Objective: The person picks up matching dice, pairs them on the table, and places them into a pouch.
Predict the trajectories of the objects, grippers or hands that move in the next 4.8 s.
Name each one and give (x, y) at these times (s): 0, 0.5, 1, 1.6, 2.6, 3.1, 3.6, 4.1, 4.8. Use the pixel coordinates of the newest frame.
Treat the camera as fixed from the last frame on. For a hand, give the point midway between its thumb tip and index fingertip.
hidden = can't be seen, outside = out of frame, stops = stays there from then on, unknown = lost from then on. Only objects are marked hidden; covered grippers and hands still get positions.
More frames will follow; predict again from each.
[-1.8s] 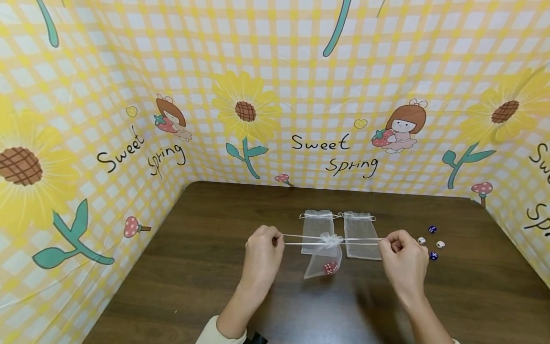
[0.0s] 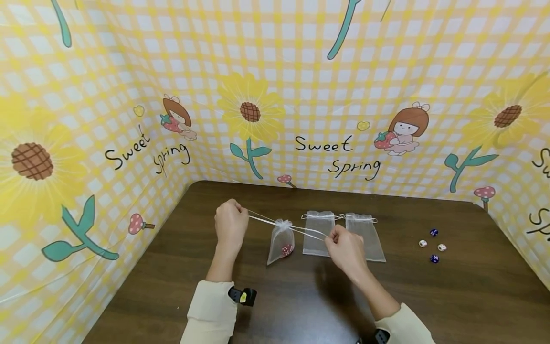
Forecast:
sheer drawstring pouch with red dice: (281, 243) (282, 235) (283, 231) (285, 226) stops
left hand: (232, 213) (235, 206) (236, 212) (246, 217) (262, 230) (272, 214) (304, 218) (315, 235) (313, 245)
right hand: (321, 238) (315, 228) (312, 222) (303, 225) (286, 238) (307, 227) (356, 226) (394, 229) (427, 252)

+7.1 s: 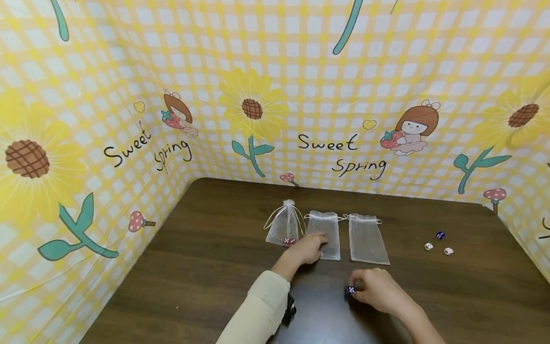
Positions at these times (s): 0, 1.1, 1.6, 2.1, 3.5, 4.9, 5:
blue die: (440, 234) (440, 234) (441, 234) (441, 235) (417, 229) (361, 291) (360, 294)
right hand: (342, 288) (383, 237) (424, 221) (432, 231) (403, 229) (349, 290) (348, 293)

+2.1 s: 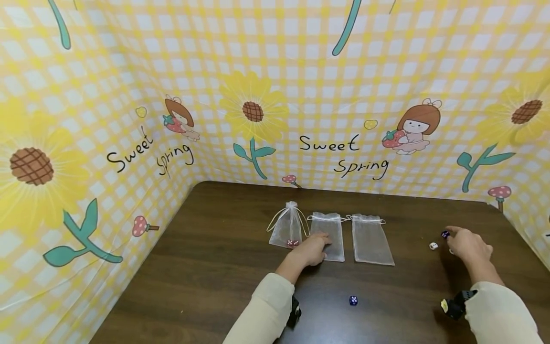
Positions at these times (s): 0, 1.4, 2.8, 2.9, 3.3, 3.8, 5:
blue die: (446, 234) (421, 229) (365, 292) (364, 295) (362, 299) stops
right hand: (436, 231) (407, 229) (353, 292) (353, 294) (351, 298) (349, 286) (353, 256)

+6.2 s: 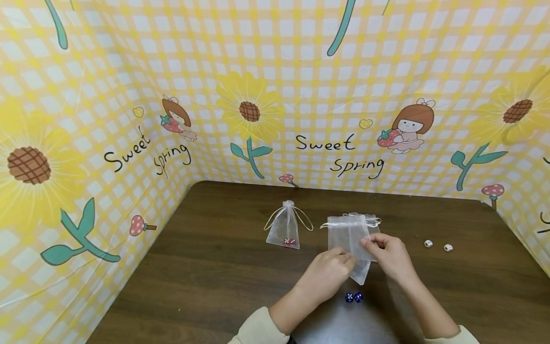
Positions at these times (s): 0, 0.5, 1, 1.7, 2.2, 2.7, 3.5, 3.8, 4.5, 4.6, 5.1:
sheer white drawstring pouch: (351, 247) (356, 245) (354, 256) (332, 248) (327, 246) (326, 247) (328, 251) (327, 254) (331, 259) (332, 259) (330, 250)
blue die: (358, 297) (358, 297) (358, 297) (358, 297) (358, 297) (358, 296) (370, 259) (367, 239) (347, 236) (344, 240) (325, 265)
left hand: (342, 258) (333, 247) (322, 232) (312, 232) (310, 228) (310, 229) (312, 233) (313, 235) (319, 238) (319, 238) (314, 234)
right hand: (351, 239) (364, 243) (355, 250) (349, 258) (349, 293) (350, 297) (358, 259) (355, 240) (337, 235) (335, 235) (340, 234)

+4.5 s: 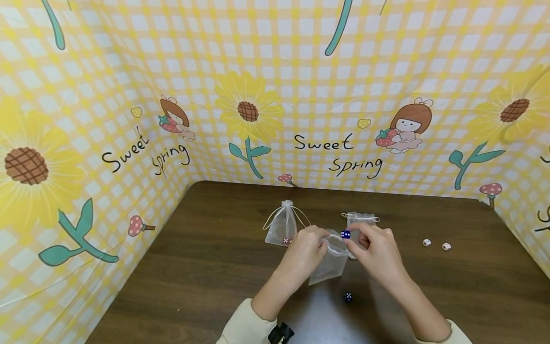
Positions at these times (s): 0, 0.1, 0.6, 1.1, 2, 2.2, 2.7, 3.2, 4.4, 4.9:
sheer white drawstring pouch: (330, 258) (330, 258) (328, 250) (324, 244) (326, 245) (326, 245) (326, 246) (328, 246) (333, 252) (333, 250)
blue die: (348, 297) (348, 297) (348, 297) (348, 297) (347, 296) (347, 297) (350, 290) (361, 261) (353, 237) (328, 260)
blue die: (345, 235) (342, 239) (324, 264) (317, 260) (317, 260) (317, 260) (317, 261) (319, 264) (325, 267) (324, 266)
left hand: (317, 238) (318, 238) (313, 234) (309, 231) (308, 231) (309, 232) (310, 232) (311, 233) (319, 238) (320, 237)
right hand: (335, 235) (334, 235) (339, 234) (341, 243) (336, 288) (337, 291) (340, 288) (350, 261) (343, 236) (342, 238)

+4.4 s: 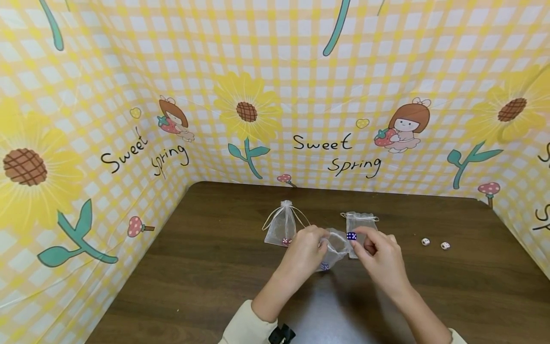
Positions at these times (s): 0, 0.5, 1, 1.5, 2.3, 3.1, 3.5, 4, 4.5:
blue die: (352, 236) (327, 260) (331, 261) (329, 256) (330, 255) (344, 262) (347, 260) (350, 265) (346, 258)
blue die: (324, 267) (323, 266) (328, 266) (326, 261) (327, 260) (341, 267) (344, 264) (348, 271) (345, 264)
left hand: (318, 237) (319, 237) (318, 236) (318, 232) (318, 234) (320, 236) (317, 234) (310, 234) (301, 230)
right hand: (342, 236) (340, 237) (345, 235) (352, 238) (353, 244) (368, 237) (371, 236) (376, 235) (383, 233)

